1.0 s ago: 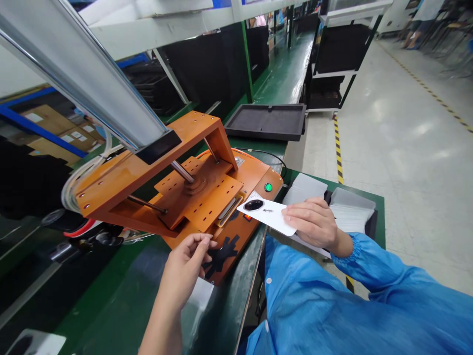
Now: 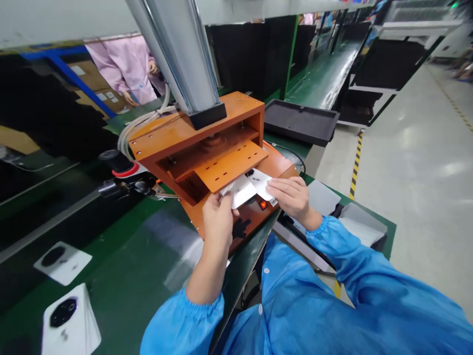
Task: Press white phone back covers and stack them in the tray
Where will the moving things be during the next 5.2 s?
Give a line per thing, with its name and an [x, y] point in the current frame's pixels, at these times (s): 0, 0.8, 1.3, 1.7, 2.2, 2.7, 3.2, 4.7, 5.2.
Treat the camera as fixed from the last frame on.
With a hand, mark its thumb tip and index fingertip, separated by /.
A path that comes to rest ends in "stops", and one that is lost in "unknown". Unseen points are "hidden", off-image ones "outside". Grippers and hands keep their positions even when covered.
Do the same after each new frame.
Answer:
white phone back cover: [262, 184] [234, 183] [239, 187] [242, 190] [242, 190] [242, 190] [242, 190] hidden hidden
white phone back cover: [240, 191] [250, 277] [255, 260] [254, 239] [264, 251] [337, 251] [331, 244] stops
white phone back cover: [63, 262] [63, 262] [63, 262] [63, 262] [63, 262] [63, 262] [63, 262] [63, 262] [92, 227]
left hand: [235, 192]/[231, 192] [238, 296]/[240, 315] [237, 283]/[242, 286] [236, 263]/[238, 265] [242, 279]/[246, 275] [272, 314]/[280, 305] [217, 325]/[224, 315] [153, 289]/[167, 270] unknown
right hand: [275, 193]/[265, 191] [242, 186]/[235, 186] unknown

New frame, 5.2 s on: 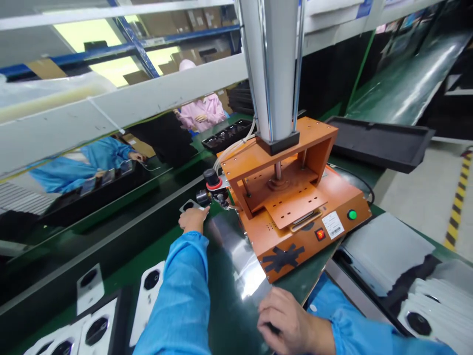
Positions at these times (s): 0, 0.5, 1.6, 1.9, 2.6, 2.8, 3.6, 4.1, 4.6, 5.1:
white phone back cover: [193, 223] [191, 213] [184, 351] [187, 349] [194, 342] [195, 342] outside [251, 332] [374, 274] [378, 263]
right hand: [265, 325]/[261, 326] [265, 323]/[262, 324] [202, 307]/[202, 313] [204, 306]/[206, 312] [205, 301]/[207, 306] [205, 302]/[207, 305] outside [289, 326]/[274, 323] [409, 295]/[417, 294] [415, 286]/[421, 288]

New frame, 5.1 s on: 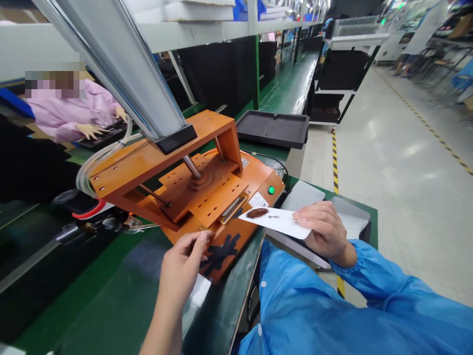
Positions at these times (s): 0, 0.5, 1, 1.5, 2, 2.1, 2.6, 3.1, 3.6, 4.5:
white phone back cover: hidden hidden [229, 203] [225, 198] [225, 256] [240, 282] [252, 287] [247, 264] [289, 253] [318, 244]
white phone back cover: [276, 221] [277, 215] [272, 202] [266, 197] [225, 193] [215, 200] [219, 200] [225, 203] stops
left hand: [208, 235]/[209, 234] [212, 231]/[213, 233] [217, 214]/[210, 216] [220, 199]/[213, 204] [217, 265]/[215, 265] [231, 306]/[231, 301] [236, 302]/[242, 300] [232, 283]/[235, 281] [274, 292]/[268, 270] [150, 336]/[157, 328]
right hand: [301, 225]/[300, 225] [301, 221]/[298, 223] [298, 214]/[290, 214] [289, 205]/[281, 206] [242, 194]/[232, 195] [230, 198]/[220, 200] [234, 202]/[224, 205] [285, 201]/[272, 191] [298, 255]/[296, 254] [250, 315]/[241, 320]

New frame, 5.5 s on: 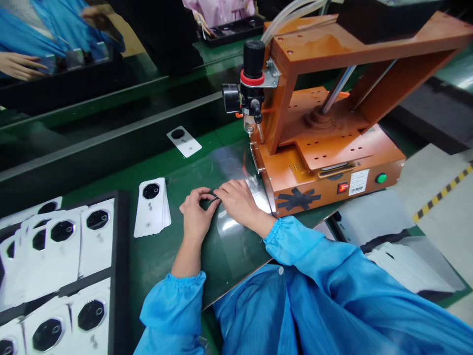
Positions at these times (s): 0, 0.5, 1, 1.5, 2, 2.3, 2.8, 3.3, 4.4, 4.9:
white phone back cover: [184, 141] [184, 141] [201, 127] [198, 130] [218, 238] [203, 252] [178, 259] [183, 251] [211, 250] [235, 242]
clear plastic film sheet: [225, 227] [220, 195] stops
left hand: [217, 200]/[209, 191] [227, 214]/[221, 193] [207, 134]/[199, 131] [198, 132]/[189, 129] [208, 262]/[204, 246] [227, 268]/[207, 247] [231, 264]/[220, 246] [231, 263]/[219, 248] [179, 274]/[181, 257] [200, 246]/[203, 230]
right hand: [220, 198]/[216, 196] [236, 221]/[233, 219] [264, 248]/[260, 248] [266, 253]/[261, 253] [244, 242]/[242, 245] [218, 213]/[217, 217] [202, 223]/[206, 227] [205, 218]/[209, 222] [236, 269]/[216, 242] [216, 264]/[214, 241]

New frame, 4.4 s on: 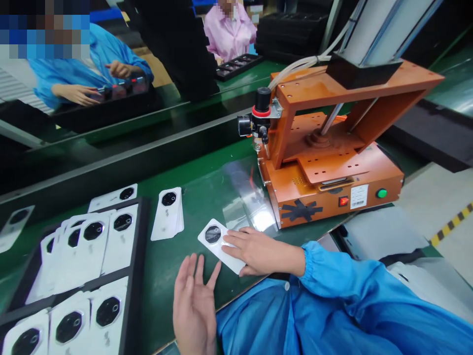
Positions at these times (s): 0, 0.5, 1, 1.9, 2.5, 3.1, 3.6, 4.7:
white phone back cover: hidden hidden hidden hidden [338, 178] [344, 179] [320, 263] [343, 252]
white phone back cover: [224, 247] [224, 238] [365, 238] [449, 230] [448, 217] [382, 179] [334, 167] [340, 169]
left hand: [191, 275]/[192, 260] [210, 250]/[212, 237] [283, 239]/[277, 222] [318, 204]/[313, 200] [325, 191]/[316, 179] [344, 182]/[333, 176] [300, 264]/[299, 281] [303, 259]/[305, 262]
right hand: [241, 276]/[223, 249] [224, 268]/[222, 247] [366, 271]/[355, 251] [458, 267]/[439, 252] [446, 251]/[435, 237] [379, 198]/[368, 188] [335, 176]/[323, 172] [334, 188]/[331, 176]

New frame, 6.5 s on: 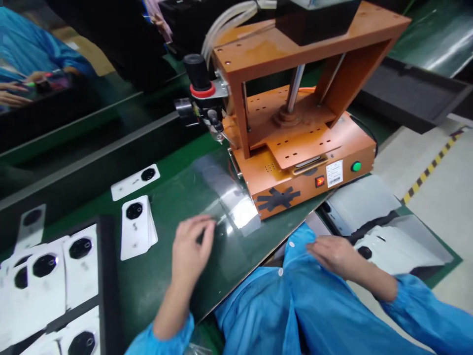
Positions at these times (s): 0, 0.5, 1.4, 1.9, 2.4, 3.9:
white phone back cover: [135, 181] [135, 181] [135, 181] [135, 181] [135, 181] [169, 178]
clear plastic film sheet: [218, 232] [211, 221] [201, 268] outside hidden hidden
left hand: [212, 225]/[215, 223] [193, 197]/[193, 195] [211, 232]/[213, 228] outside [198, 338]/[201, 345] [157, 179]/[131, 158]
right hand: [313, 250]/[309, 249] [221, 243]/[219, 241] [222, 233]/[223, 230] [224, 246]/[225, 247] [225, 230]/[229, 234] [239, 231]/[241, 237]

